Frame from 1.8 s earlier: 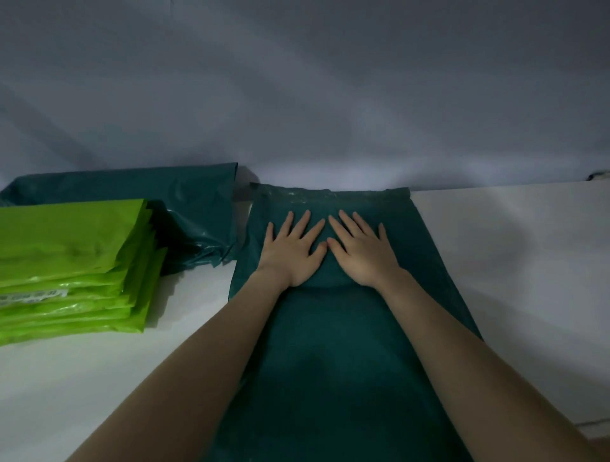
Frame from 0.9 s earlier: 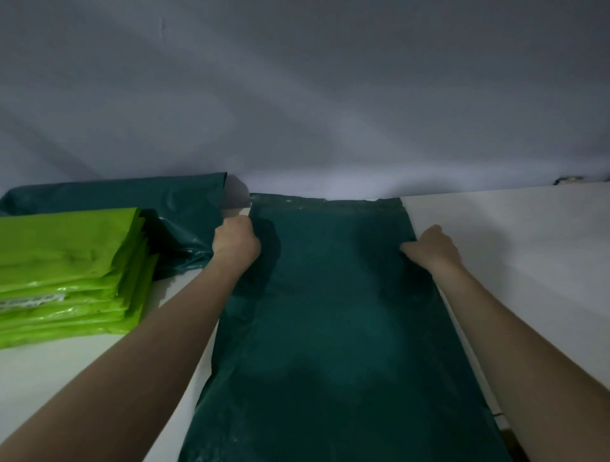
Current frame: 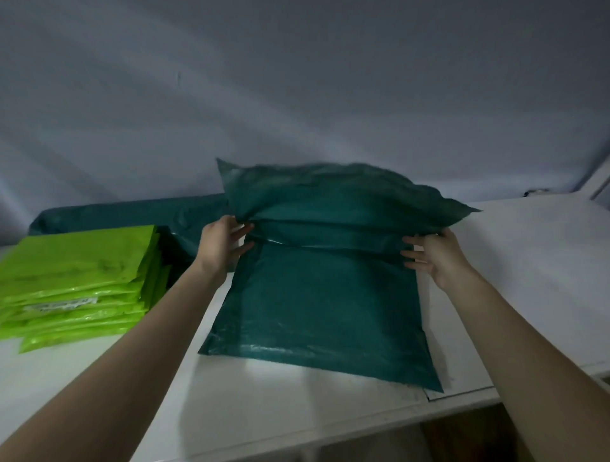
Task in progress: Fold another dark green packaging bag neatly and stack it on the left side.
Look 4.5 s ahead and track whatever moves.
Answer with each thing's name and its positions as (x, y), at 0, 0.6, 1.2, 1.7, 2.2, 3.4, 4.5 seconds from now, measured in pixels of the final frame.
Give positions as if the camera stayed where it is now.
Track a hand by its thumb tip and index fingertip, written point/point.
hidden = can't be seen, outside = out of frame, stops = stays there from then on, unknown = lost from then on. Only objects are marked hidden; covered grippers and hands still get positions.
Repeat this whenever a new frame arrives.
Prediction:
dark green packaging bag: (329, 267) (327, 303) (319, 313) (321, 313) (322, 315) (327, 320) (317, 316)
left hand: (237, 221)/(248, 218) (239, 274)/(242, 270) (230, 306)/(229, 274) (227, 247)/(228, 242) (238, 236)/(237, 245) (318, 274)/(315, 261) (285, 270)/(272, 245)
right hand: (412, 235)/(412, 222) (416, 267)/(402, 280) (392, 336)/(394, 295) (412, 273)/(416, 266) (407, 254)/(406, 266) (322, 278)/(325, 264) (350, 270)/(365, 238)

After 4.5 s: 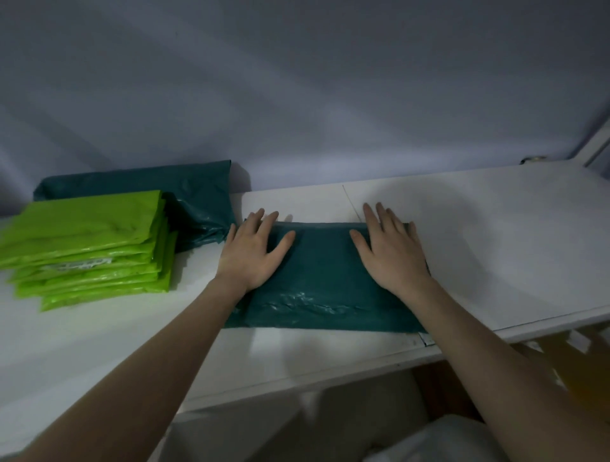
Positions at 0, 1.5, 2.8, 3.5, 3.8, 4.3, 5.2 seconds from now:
dark green packaging bag: (322, 275) (333, 256) (337, 250) (337, 249) (337, 249) (337, 250) (304, 246)
left hand: (291, 232)/(277, 209) (256, 312)/(255, 276) (339, 315)/(343, 276) (388, 300)/(397, 262) (387, 297)/(396, 259) (321, 252)/(310, 229) (249, 240)/(232, 209)
right hand: (354, 230)/(368, 201) (255, 312)/(262, 277) (340, 318)/(343, 278) (381, 314)/(386, 275) (393, 306)/(404, 276) (412, 270)/(435, 255) (364, 249)/(373, 218)

